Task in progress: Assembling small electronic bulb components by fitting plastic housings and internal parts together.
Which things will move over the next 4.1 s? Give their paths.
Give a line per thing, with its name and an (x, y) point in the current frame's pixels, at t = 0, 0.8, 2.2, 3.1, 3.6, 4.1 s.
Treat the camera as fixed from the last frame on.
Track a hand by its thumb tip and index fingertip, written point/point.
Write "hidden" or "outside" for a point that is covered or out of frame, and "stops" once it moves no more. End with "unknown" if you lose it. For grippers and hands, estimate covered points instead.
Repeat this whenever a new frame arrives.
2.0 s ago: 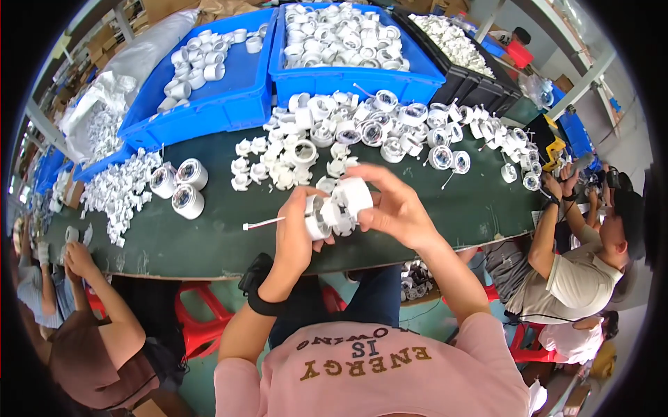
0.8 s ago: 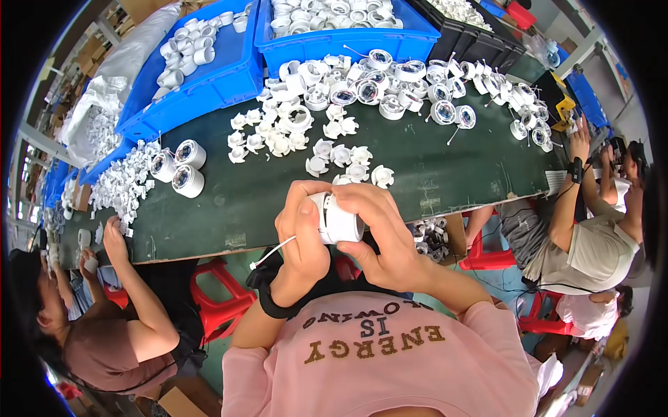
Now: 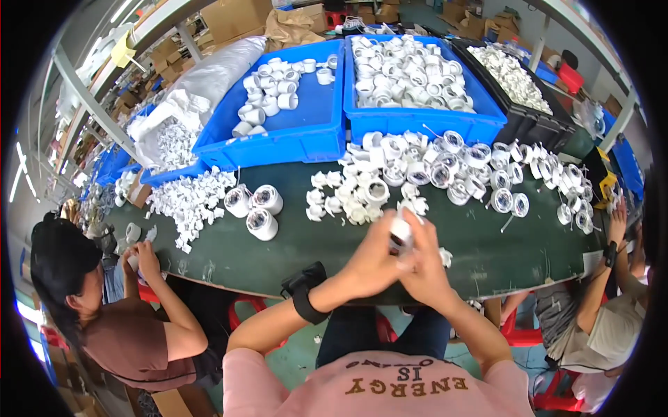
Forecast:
wired round motor module: (399, 238) (455, 209) (440, 225) (443, 226) (444, 222) (447, 205)
white plastic inner ring: (402, 226) (443, 213) (428, 229) (434, 232) (434, 227) (435, 202)
white grilled cylindrical housing: hidden hidden (419, 165) (394, 201) stops
white grilled cylindrical housing: hidden hidden (409, 199) (405, 182) stops
white grilled cylindrical housing: hidden hidden (276, 100) (262, 107) (293, 107) (354, 156)
white grilled cylindrical housing: hidden hidden (267, 112) (249, 126) (270, 117) (329, 188)
left hand: (406, 248)/(393, 212) (280, 113)/(263, 103) (393, 188)/(407, 170) (254, 114)/(257, 115) (286, 107)/(279, 108) (330, 153)/(335, 149)
right hand: (395, 255)/(408, 213) (436, 231)/(444, 205) (424, 248)/(425, 223) (426, 250)/(431, 222) (426, 246)/(429, 220) (436, 219)/(440, 188)

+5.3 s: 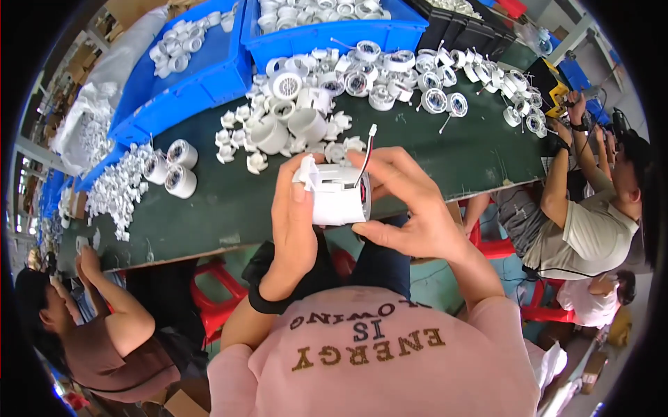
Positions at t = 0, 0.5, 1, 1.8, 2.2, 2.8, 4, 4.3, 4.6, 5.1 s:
wired round motor module: (362, 195) (343, 245) (292, 208) (190, 190) stops
white grilled cylindrical housing: (332, 194) (318, 246) (284, 204) (198, 196) stops
wired round motor module: (456, 104) (456, 104) (456, 104) (382, 156) (376, 163) (325, 190) (308, 181) (314, 212) (314, 219) (306, 182)
white plastic inner ring: hidden hidden hidden hidden hidden hidden (335, 185) (343, 209) (340, 216) (322, 177)
small white fan impeller: (379, 175) (379, 175) (379, 175) (366, 166) (360, 169) hidden (314, 184) hidden hidden hidden
left hand: (298, 183)/(315, 158) (299, 247)/(308, 205) (292, 204)/(283, 183) (210, 209)/(190, 201) (241, 226)/(222, 212) (348, 200)/(327, 164) (275, 162)/(309, 149) (300, 189)/(323, 186) (303, 203)/(323, 191) (313, 172)/(315, 167)
right hand: (361, 225)/(355, 163) (342, 284)/(338, 213) (401, 162)/(392, 132) (390, 164)/(384, 136) (388, 168)/(380, 141) (343, 185)/(336, 169) (319, 221)/(328, 158) (328, 256)/(329, 184) (322, 251)/(322, 178) (336, 209)/(340, 156)

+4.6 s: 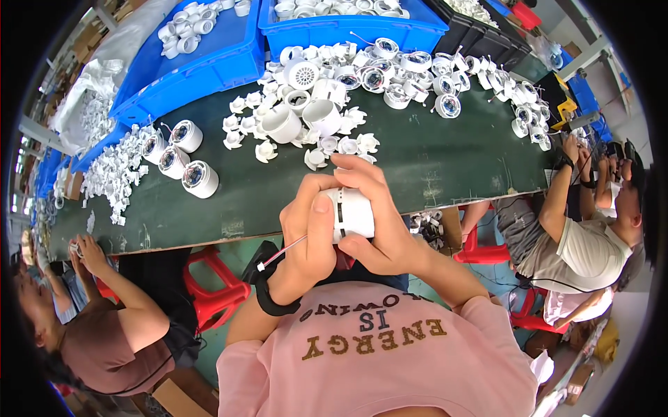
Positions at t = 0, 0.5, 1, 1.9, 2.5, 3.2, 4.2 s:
white grilled cylindrical housing: (280, 123) (280, 123) (283, 121) (354, 182) (335, 206) (326, 191) (212, 189)
wired round motor module: (332, 215) (318, 175) (398, 159) (390, 154) (361, 207) (348, 196) (206, 184)
wired round motor module: (448, 105) (448, 105) (448, 105) (448, 105) (448, 105) (448, 105) (374, 133)
white plastic inner ring: (357, 214) (333, 171) (381, 151) (371, 164) hidden hidden hidden
left hand: (321, 198)/(339, 186) (326, 166)/(326, 161) (315, 139)/(297, 130) (322, 193)/(340, 184) (310, 184)/(333, 178) (344, 198)/(321, 168) (200, 178)/(196, 176)
right hand: (336, 248)/(342, 174) (345, 205)/(354, 152) (409, 151)/(383, 143) (400, 177)/(379, 137) (360, 236)/(357, 185) (352, 220)/(351, 178) (385, 138)/(378, 121)

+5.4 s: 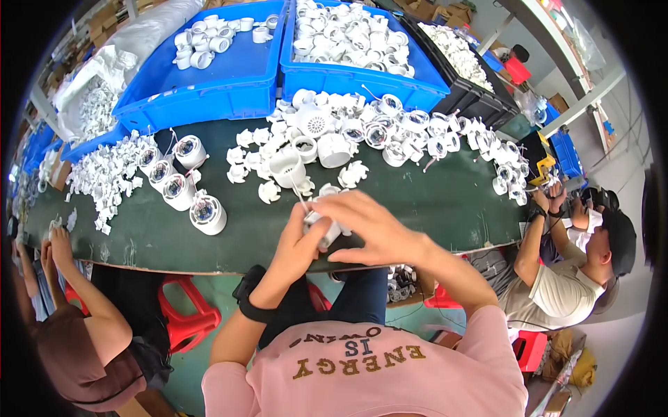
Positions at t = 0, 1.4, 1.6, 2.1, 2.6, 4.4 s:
wired round motor module: (323, 226) hidden hidden hidden hidden (275, 253)
handful of white plastic rings: hidden hidden hidden (362, 50) (355, 49) (331, 100)
left hand: (325, 221)/(321, 207) (247, 235)/(249, 233) (248, 239)/(248, 235) (251, 236)/(251, 234) (250, 237)/(250, 234) (281, 246)/(289, 234)
right hand: (341, 232)/(328, 199) (365, 76)/(368, 45) (363, 68)/(371, 43) (357, 65)/(367, 57) (352, 71)/(347, 58) (330, 116)/(330, 85)

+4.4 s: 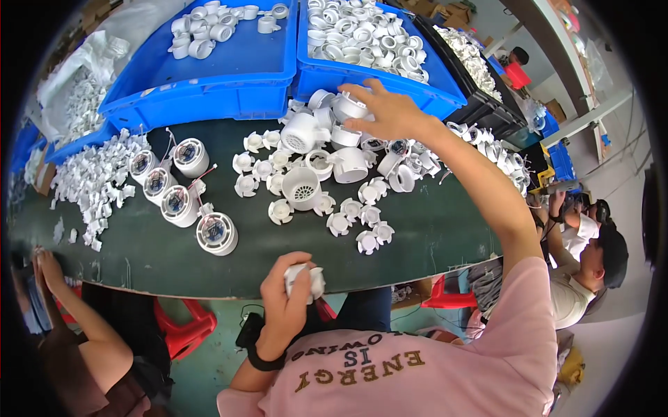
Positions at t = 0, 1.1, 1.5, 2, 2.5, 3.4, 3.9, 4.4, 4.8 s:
white grilled cylindrical housing: (302, 132) (302, 132) (302, 132) (302, 132) (302, 132) (237, 110) (405, 286) (389, 311) (279, 274)
wired round motor module: (297, 281) (366, 290) (363, 291) (373, 297) (373, 308) (411, 233) (395, 282) (386, 304) (277, 276)
white plastic inner ring: hidden (388, 286) (384, 291) (395, 294) (396, 309) (398, 223) hidden hidden hidden
small white fan impeller: (315, 283) hidden hidden (386, 297) hidden hidden hidden hidden hidden
left hand: (302, 273)/(308, 258) (371, 268)/(372, 268) (368, 274)/(370, 270) (376, 287)/(375, 271) (381, 305)/(378, 279) (253, 122)/(212, 110) (377, 293)/(363, 245) (377, 322)/(369, 283) (283, 272)/(269, 253)
right hand: (348, 127)/(347, 91) (393, 279)/(384, 269) (387, 302)/(380, 266) (396, 306)/(390, 267) (388, 318)/(393, 276) (428, 215)/(395, 217) (390, 308)/(393, 257) (373, 329)/(380, 278) (403, 239)/(408, 209)

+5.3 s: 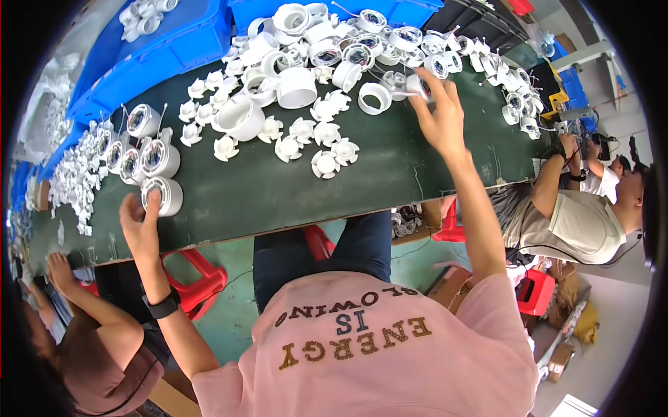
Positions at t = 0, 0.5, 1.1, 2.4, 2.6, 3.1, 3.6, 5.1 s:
white grilled cylindrical housing: (295, 88) (295, 88) (295, 88) (295, 88) (295, 88) (295, 88) (295, 88) (341, 180)
wired round motor module: (419, 87) (367, 147) (373, 147) (308, 204) (320, 216) (316, 241) (306, 246) (391, 193)
white plastic inner ring: (374, 98) (374, 98) (374, 98) (352, 213) (344, 207) (338, 230) (328, 239) hidden
small white fan impeller: (344, 151) (357, 156) (360, 156) (327, 200) hidden hidden hidden hidden
left hand: (152, 191)/(138, 189) (339, 175)/(334, 157) (324, 165)/(312, 153) (302, 174)/(313, 171) (300, 184)/(318, 184) (299, 216)/(316, 201) (289, 226)/(307, 207) (326, 177)/(312, 176)
right hand: (410, 99)/(413, 75) (379, 153)/(369, 124) (384, 155)/(376, 126) (337, 230)/(355, 192) (336, 232)/(350, 181) (326, 255)/(341, 198) (318, 264)/(329, 215) (360, 217)/(372, 155)

